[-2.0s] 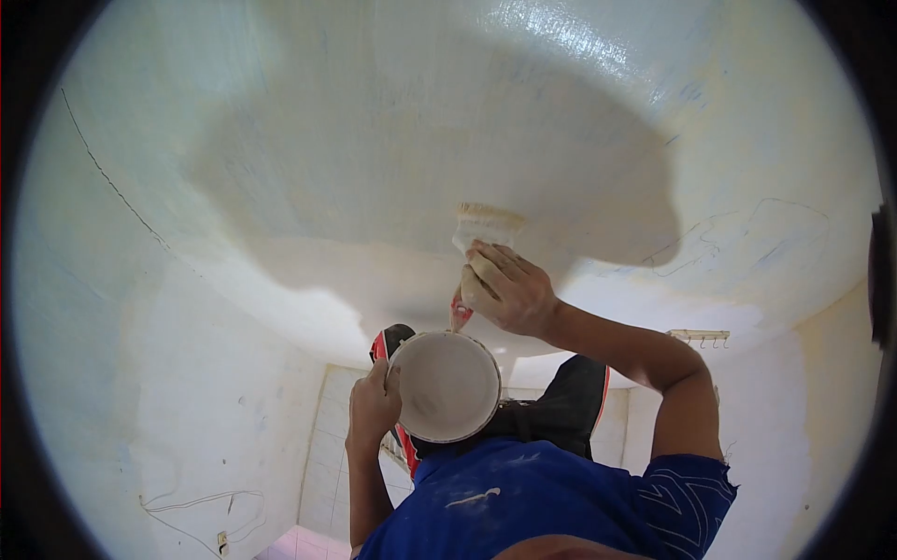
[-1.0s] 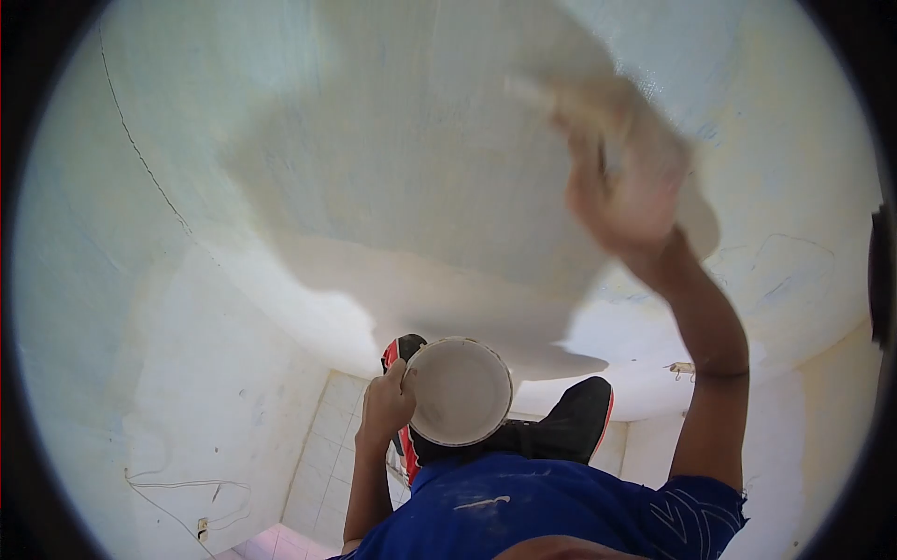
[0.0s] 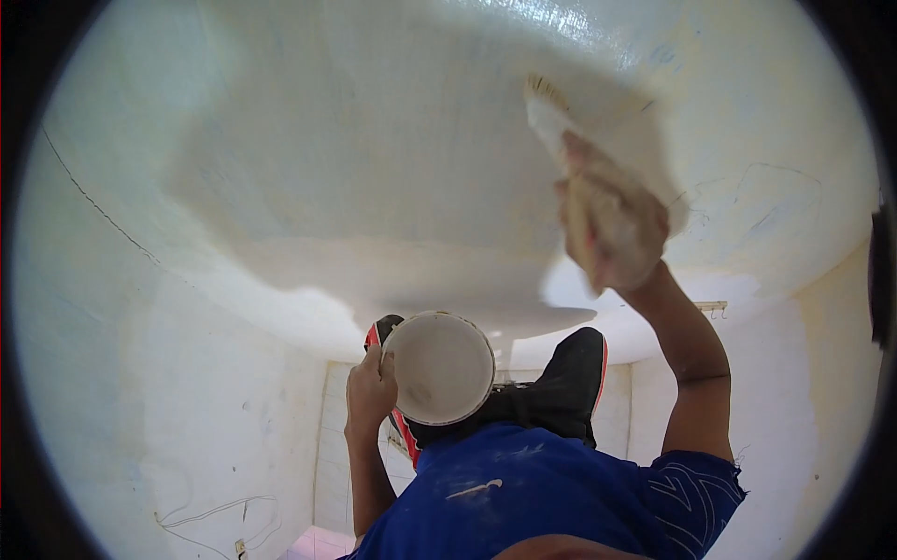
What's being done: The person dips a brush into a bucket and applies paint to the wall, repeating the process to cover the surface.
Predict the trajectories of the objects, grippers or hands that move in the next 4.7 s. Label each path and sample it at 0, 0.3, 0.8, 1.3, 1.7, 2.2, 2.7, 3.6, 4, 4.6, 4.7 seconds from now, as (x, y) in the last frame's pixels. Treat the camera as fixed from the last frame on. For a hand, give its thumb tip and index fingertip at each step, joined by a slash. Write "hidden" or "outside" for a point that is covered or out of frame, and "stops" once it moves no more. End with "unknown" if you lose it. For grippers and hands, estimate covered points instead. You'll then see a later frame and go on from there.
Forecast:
wide paintbrush with wooden handle: (569, 161) (555, 202) (527, 270) (521, 276) (561, 243) (503, 310) (512, 314) (425, 381) (449, 329) (492, 333) (496, 329)
right hand: (580, 176)/(578, 172) (537, 232)/(560, 238) (527, 276)/(525, 270) (511, 293)/(518, 290) (550, 245)/(569, 238) (499, 307)/(499, 303) (509, 316)/(514, 310) (437, 387)/(425, 385) (450, 338)/(442, 325) (509, 322)/(505, 320) (512, 320)/(507, 318)

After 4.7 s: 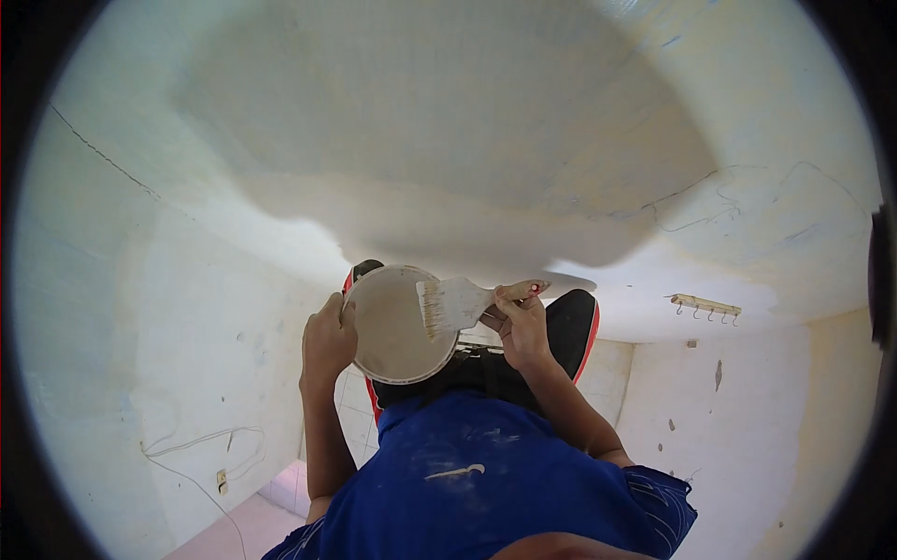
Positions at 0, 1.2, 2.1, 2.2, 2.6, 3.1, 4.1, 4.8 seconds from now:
wide paintbrush with wooden handle: (479, 300) (549, 198) (544, 189) (504, 226) (521, 187) (501, 247) (543, 153) (546, 233)
right hand: (499, 292)/(494, 289) (540, 208)/(546, 207) (525, 212)/(552, 223) (491, 247)/(501, 248) (518, 204)/(522, 196) (496, 259)/(498, 263) (544, 168)/(529, 147) (538, 254)/(542, 251)

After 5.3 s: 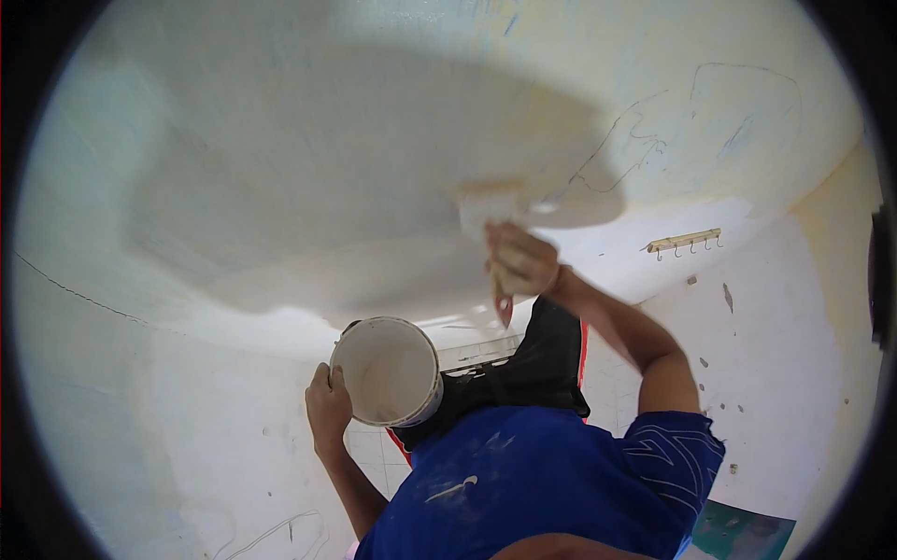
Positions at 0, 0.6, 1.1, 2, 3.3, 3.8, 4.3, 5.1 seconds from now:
wide paintbrush with wooden handle: (496, 241) (589, 147) (522, 246) (508, 186) (443, 320) (371, 368) (368, 377) (463, 322)
right hand: (485, 263)/(497, 261) (568, 176)/(599, 167) (514, 260)/(518, 252) (494, 200)/(506, 178) (456, 301)/(453, 293) (378, 373)/(373, 368) (378, 382)/(366, 376) (479, 311)/(474, 311)

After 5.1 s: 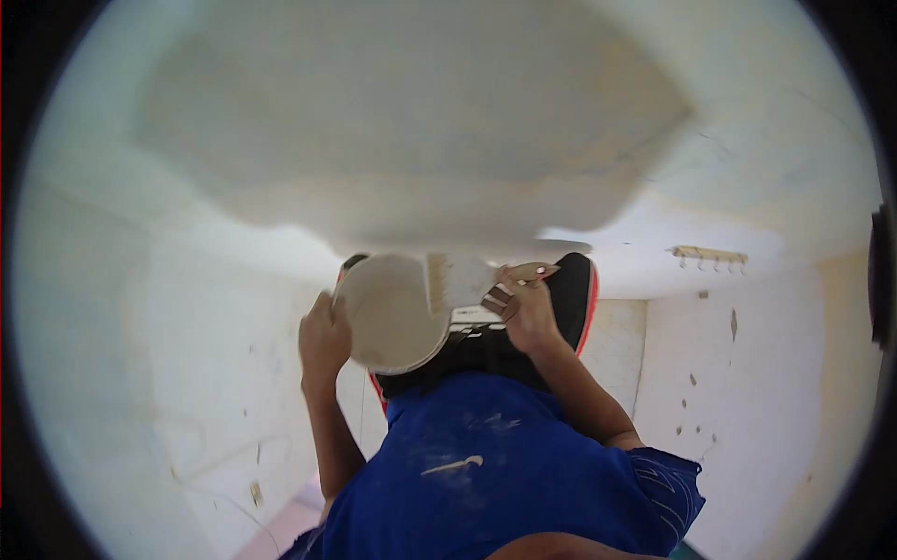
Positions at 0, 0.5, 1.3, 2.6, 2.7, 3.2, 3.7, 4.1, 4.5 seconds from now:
wide paintbrush with wooden handle: (485, 279) (500, 277) (569, 213) (560, 213) (597, 190) (548, 238) (692, 141) (567, 208) (600, 166)
right hand: (505, 271)/(499, 269) (520, 266)/(512, 268) (568, 224)/(567, 213) (560, 223)/(565, 223) (589, 202)/(604, 200) (539, 253)/(552, 257) (665, 157)/(696, 165) (572, 217)/(570, 216) (579, 185)/(595, 186)

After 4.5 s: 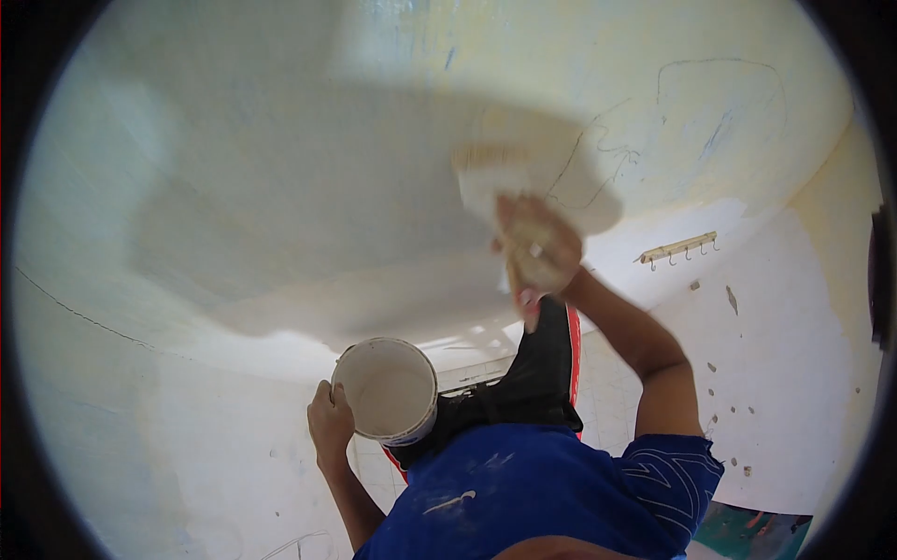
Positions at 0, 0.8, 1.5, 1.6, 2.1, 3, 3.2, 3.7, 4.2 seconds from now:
wide paintbrush with wooden handle: (506, 221) (520, 166) (573, 171) (528, 252) (592, 179) (480, 240) (465, 293) (376, 364) (368, 389)
right hand: (495, 242)/(504, 240) (508, 191)/(513, 181) (559, 197)/(568, 188) (523, 269)/(529, 264) (565, 174)/(591, 174) (472, 262)/(479, 262) (466, 303)/(467, 305) (375, 363)/(372, 352) (372, 398)/(368, 389)

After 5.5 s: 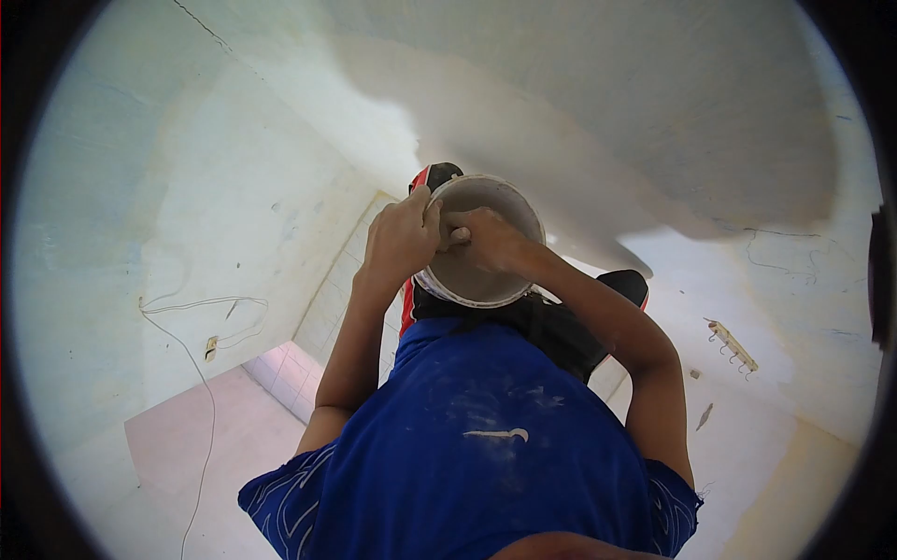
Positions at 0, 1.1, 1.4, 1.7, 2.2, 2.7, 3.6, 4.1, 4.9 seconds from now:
wide paintbrush with wooden handle: (454, 235) (454, 231) (456, 222) (456, 226) (465, 224) (564, 215) (583, 228) (653, 260) hidden
right hand: (464, 249)/(448, 234) (460, 243)/(449, 228) (459, 234)/(451, 220) (458, 238)/(451, 225) (459, 237)/(467, 232) (581, 206)/(568, 203) (615, 224)/(598, 217) (675, 261)/(670, 258) unknown

